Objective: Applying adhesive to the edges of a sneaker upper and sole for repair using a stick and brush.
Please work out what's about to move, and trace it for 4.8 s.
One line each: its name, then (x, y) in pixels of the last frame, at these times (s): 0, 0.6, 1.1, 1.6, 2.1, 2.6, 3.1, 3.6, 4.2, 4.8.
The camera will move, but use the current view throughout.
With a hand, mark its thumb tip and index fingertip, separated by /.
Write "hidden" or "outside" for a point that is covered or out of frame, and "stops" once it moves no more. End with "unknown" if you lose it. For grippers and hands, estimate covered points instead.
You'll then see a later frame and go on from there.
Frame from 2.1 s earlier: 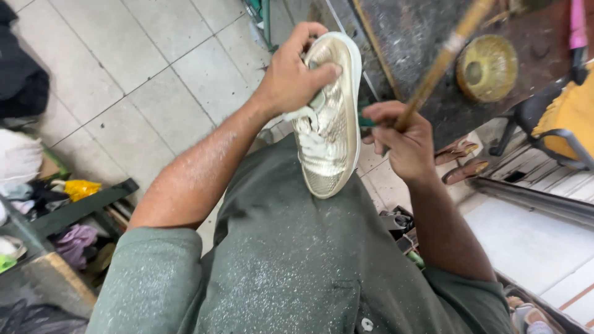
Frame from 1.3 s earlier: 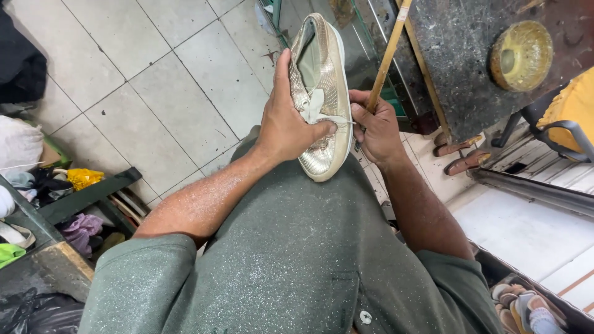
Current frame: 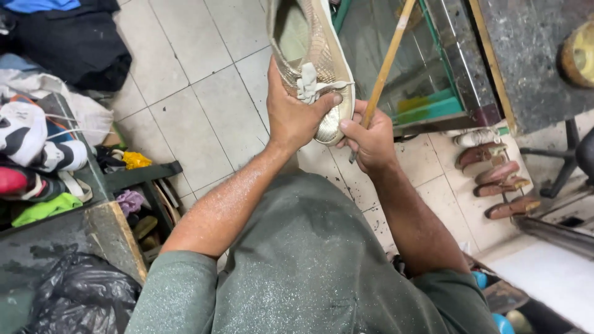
gold sneaker with white sole: (314, 58) (292, 39) (475, 2) outside outside outside outside outside outside outside
long wooden-handled brush: (390, 56) (378, 36) (568, 39) outside outside outside outside outside outside outside
left hand: (338, 97)/(284, 50) (311, 88)/(258, 40) (374, 99)/(428, 59) (492, 74)/(524, 63) (507, 62)/(516, 57) (504, 60)/(511, 56) (507, 51)/(523, 52) (501, 59)/(528, 48) (494, 58)/(518, 50) (498, 59)/(522, 47)
right hand: (340, 121)/(339, 104) (314, 105)/(323, 98) (466, 66)/(477, 66) (504, 76)/(517, 61) outside outside outside outside outside (571, 36)/outside

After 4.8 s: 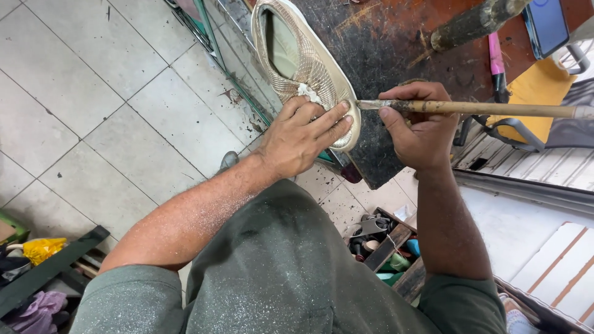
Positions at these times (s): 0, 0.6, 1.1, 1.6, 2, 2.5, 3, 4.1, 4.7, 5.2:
long wooden-handled brush: (492, 109) (490, 80) (485, 75) (490, 176) (479, 187) (467, 205) (446, 192) (463, 215) (481, 212) (432, 194)
right hand: (388, 104)/(407, 95) (368, 87)/(384, 81) (381, 114)/(386, 108) (381, 125)/(389, 127) (378, 126)/(380, 134) (374, 120)/(371, 129) (371, 112)/(368, 120) (374, 131)/(374, 139) (381, 129)/(380, 139) (363, 113)/(362, 122)

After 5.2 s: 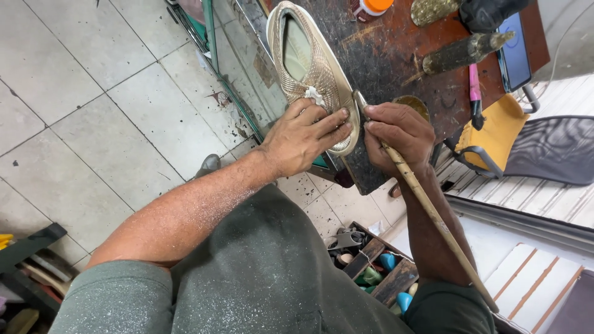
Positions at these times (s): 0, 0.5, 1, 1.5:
gold sneaker with white sole: (313, 76) (313, 77) (305, 76) (221, 111)
long wooden-handled brush: (423, 199) (448, 220) (404, 71) (367, 142)
left hand: (334, 137)/(351, 124) (334, 139)/(350, 126) (319, 161)/(339, 127) (254, 156)/(249, 134)
right hand: (364, 120)/(363, 128) (375, 141)/(374, 153) (347, 139)/(359, 125) (265, 181)/(279, 159)

